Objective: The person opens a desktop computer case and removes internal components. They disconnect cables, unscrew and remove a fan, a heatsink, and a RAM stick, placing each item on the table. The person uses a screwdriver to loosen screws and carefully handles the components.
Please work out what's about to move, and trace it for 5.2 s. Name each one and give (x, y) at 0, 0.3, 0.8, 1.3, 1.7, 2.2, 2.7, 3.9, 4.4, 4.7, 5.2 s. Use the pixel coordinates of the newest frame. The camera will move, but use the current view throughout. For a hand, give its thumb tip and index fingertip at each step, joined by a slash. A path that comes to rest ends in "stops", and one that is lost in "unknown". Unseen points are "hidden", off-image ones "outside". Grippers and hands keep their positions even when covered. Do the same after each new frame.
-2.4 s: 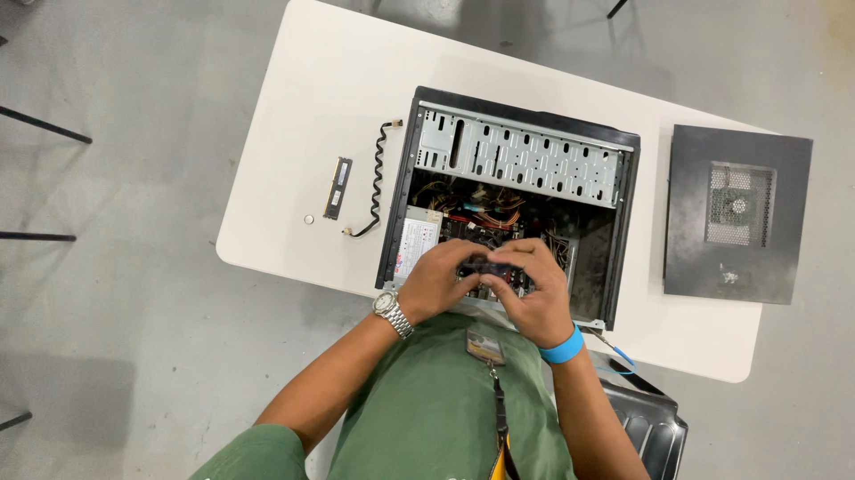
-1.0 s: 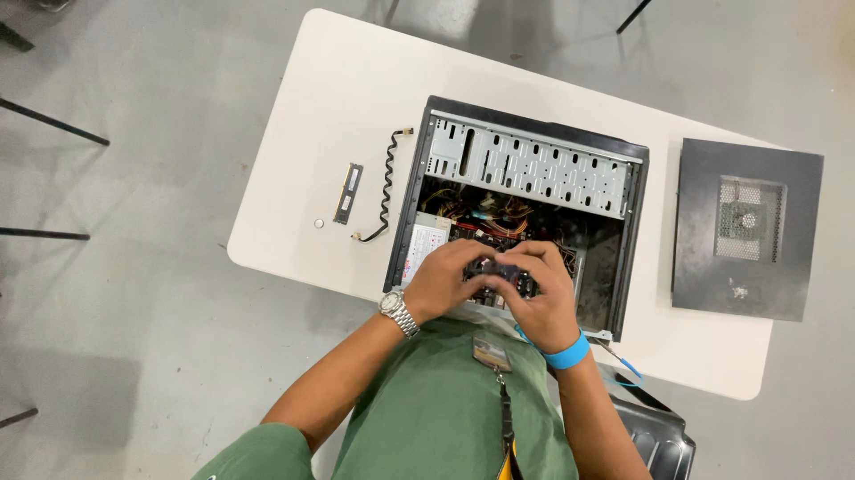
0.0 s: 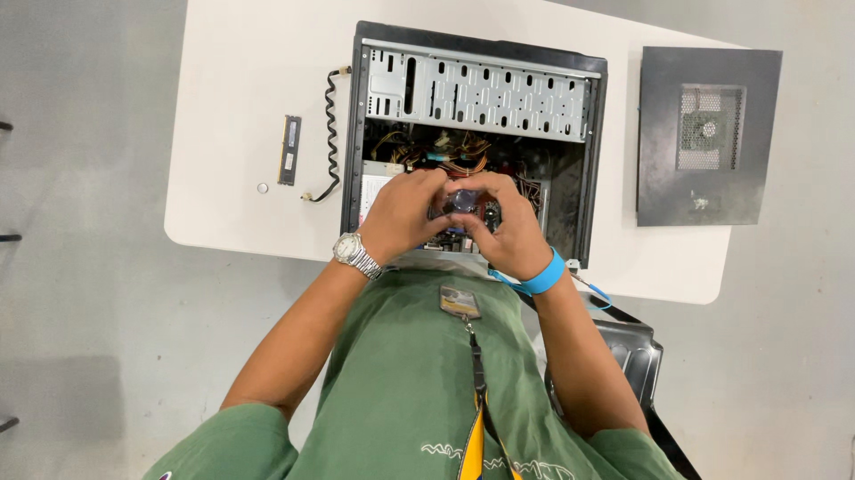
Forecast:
screwdriver with dark handle: (462, 203) (456, 210) (489, 194) (503, 184) (493, 179) (494, 177) (494, 181) (454, 170) (454, 166) (457, 166) (462, 159)
left hand: (453, 221)/(438, 204) (458, 226)/(455, 197) (432, 195)/(446, 181) (416, 193)/(430, 188) (415, 198)/(428, 189) (416, 196)/(428, 191) (415, 196)/(429, 191) (464, 181)/(464, 164) (457, 174)/(467, 149) (468, 171)/(453, 158) (461, 173)/(456, 150)
right hand: (460, 209)/(457, 188) (449, 216)/(453, 197) (500, 197)/(517, 171) (529, 183)/(549, 168) (514, 180)/(532, 162) (516, 177)/(534, 160) (514, 179)/(535, 164) (442, 181)/(442, 150) (464, 162)/(452, 150) (452, 172)/(457, 166) (468, 155)/(453, 137)

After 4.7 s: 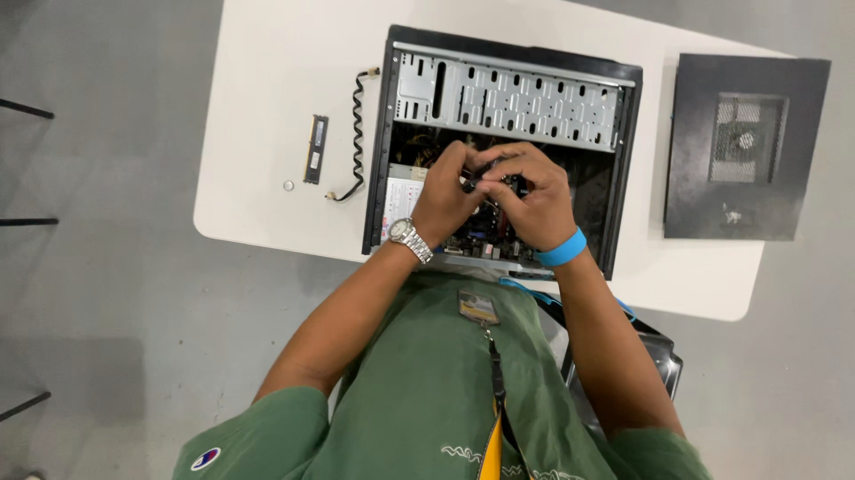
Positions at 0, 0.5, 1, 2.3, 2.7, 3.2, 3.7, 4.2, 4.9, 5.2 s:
screwdriver with dark handle: (481, 175) (487, 167) (492, 170) (489, 164) (487, 157) (489, 163) (494, 164) (511, 174) (559, 204) (648, 238)
left hand: (491, 179)/(477, 165) (484, 181)/(480, 158) (484, 187)/(502, 168) (482, 182)/(490, 148) (487, 180)/(488, 143) (486, 176)/(493, 146) (494, 185)/(495, 156) (456, 185)/(475, 177) (459, 177)/(457, 188) (467, 215)/(464, 195)
right hand: (476, 181)/(481, 175) (494, 165)/(479, 146) (489, 170)/(488, 149) (469, 168)/(472, 136) (480, 161)/(484, 119) (492, 160)/(478, 144) (492, 174)/(495, 140) (528, 177)/(537, 148) (614, 207)/(637, 200) (732, 271)/(719, 262)

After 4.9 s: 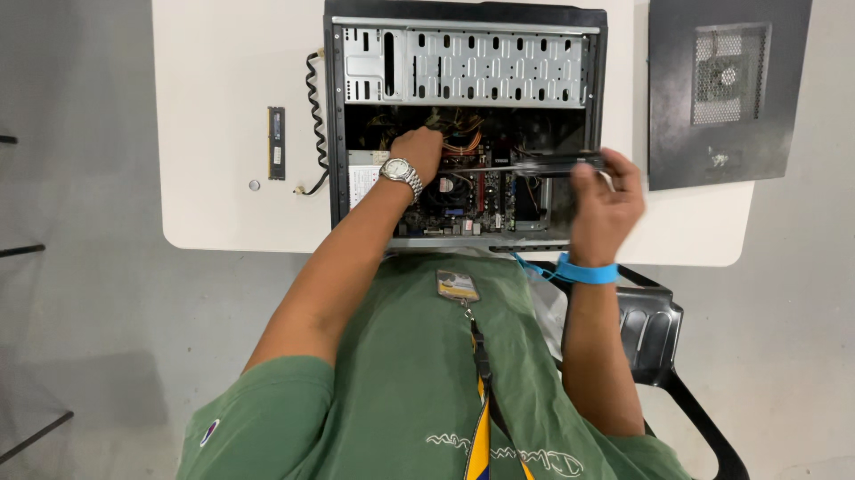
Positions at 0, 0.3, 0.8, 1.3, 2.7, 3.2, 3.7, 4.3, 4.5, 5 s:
screwdriver with dark handle: (528, 167) (626, 190) (613, 200) (600, 208) (596, 201) (539, 222) (536, 219) (587, 194) (611, 252) (523, 241)
small black cooling fan: (450, 187) (457, 186) (367, 196) (224, 212) (288, 222) stops
left hand: (429, 150)/(428, 161) (442, 189)/(437, 168) (460, 213)/(456, 169) (260, 225)/(193, 193) (305, 213)/(267, 226) (268, 216)/(263, 212) (367, 184)/(322, 166) (421, 176)/(431, 165) (456, 170)/(453, 176) (448, 154)/(445, 156)
right hand: (584, 163)/(608, 152) (714, 215)/(701, 207) (683, 228)/(670, 221) (675, 230)/(665, 228) (613, 202)/(607, 179) (425, 209)/(439, 219) (448, 217)/(463, 226) (485, 187)/(502, 186) (504, 226)/(523, 222) (505, 236)/(516, 237)

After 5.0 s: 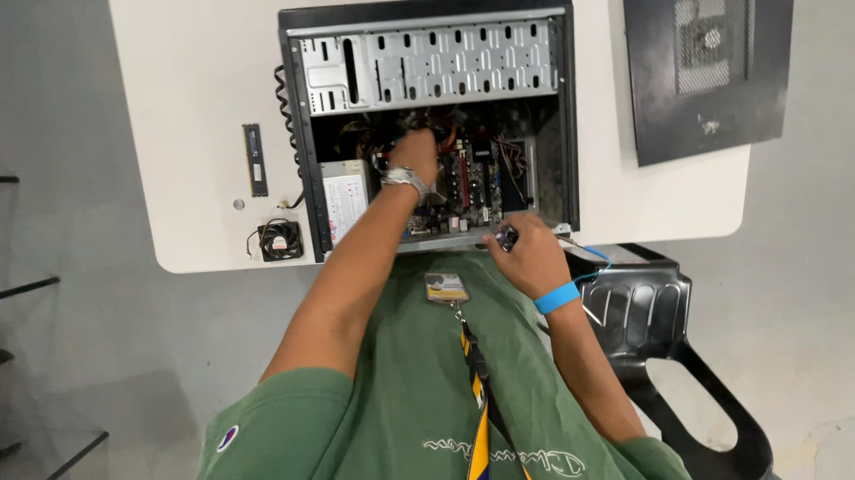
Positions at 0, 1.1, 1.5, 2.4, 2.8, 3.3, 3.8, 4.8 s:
thin metal retention clip: hidden hidden hidden hidden (246, 189) (264, 179) (277, 172) (277, 172)
left hand: (428, 155)/(426, 158) (442, 200)/(418, 197) (424, 154)/(418, 163) (440, 164)/(428, 178) (214, 145)/(202, 157) (273, 134)/(263, 133) (444, 148)/(410, 135) (431, 215)/(403, 171)

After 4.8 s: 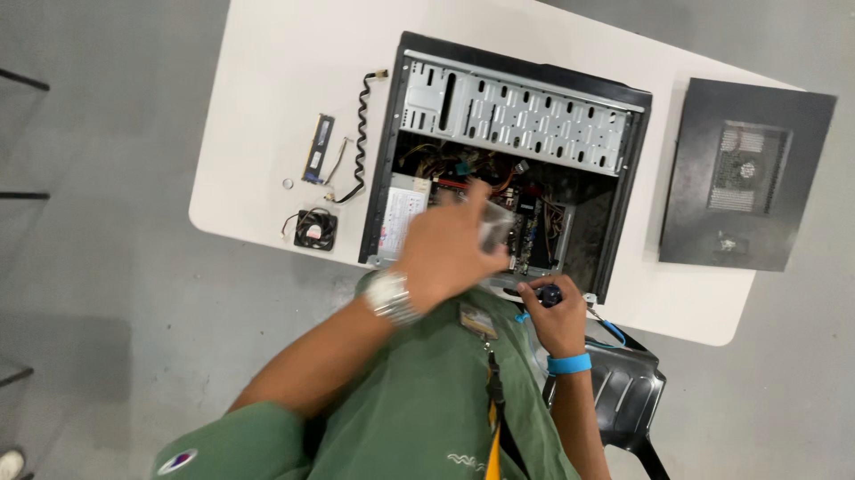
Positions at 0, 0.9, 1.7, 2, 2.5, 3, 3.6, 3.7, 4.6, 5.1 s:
screwdriver with dark handle: (548, 295) (551, 303) (665, 393) (556, 459) (413, 350) (421, 341) stops
square silver heatsink: (494, 227) (350, 83) (319, 104) stops
left hand: (501, 252)/(484, 204) (371, 93)/(326, 50) (378, 251)/(366, 227) (362, 303)/(358, 285) (248, 397)/(242, 395) (276, 371)/(275, 364) (270, 377)/(273, 372) (270, 371)/(273, 366) (273, 366)/(274, 360) (281, 359)/(281, 351)
right hand: (519, 287)/(531, 289) (524, 291)/(533, 296) (705, 447)/(687, 422) (533, 465)/(536, 435) (408, 376)/(409, 357) (415, 364)/(422, 350) stops

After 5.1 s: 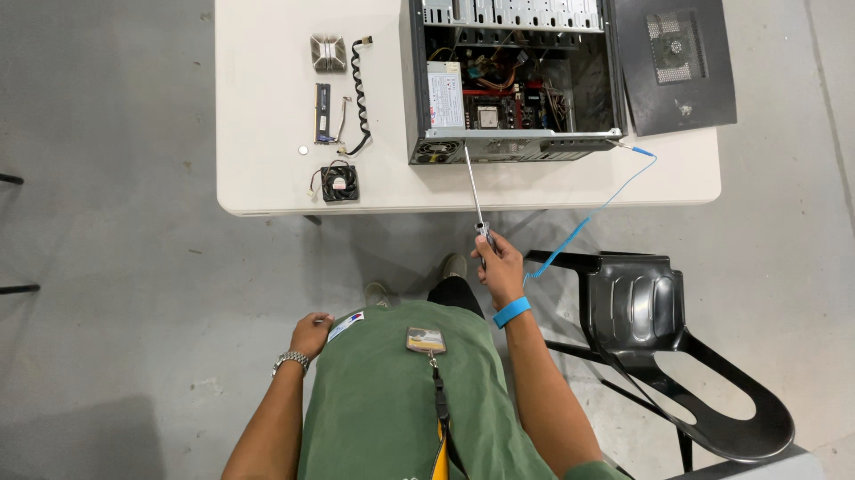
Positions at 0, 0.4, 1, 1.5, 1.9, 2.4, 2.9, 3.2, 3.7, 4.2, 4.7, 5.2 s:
screwdriver with dark handle: (480, 217) (480, 218) (482, 216) (488, 213) (481, 215) (461, 217) (465, 214) (461, 216) stops
left hand: (335, 313)/(331, 313) (332, 314)/(328, 313) (338, 318)/(332, 319) (340, 321)/(332, 323) (344, 305)/(339, 305) (465, 276)/(451, 254) (482, 264)/(472, 251) (469, 252)/(480, 256) (468, 256)/(461, 256) (466, 262)/(458, 258) (462, 255)/(456, 255) (468, 267)/(453, 261)
right hand: (481, 237)/(483, 232) (481, 236)/(482, 232) (484, 237)/(484, 232) (492, 232)/(493, 228) (497, 239)/(484, 233) (449, 243)/(467, 233) (457, 236)/(460, 229) (459, 236)/(451, 227) (455, 241)/(456, 227) (464, 230)/(451, 218) (457, 246)/(460, 214) (454, 239)/(450, 227)

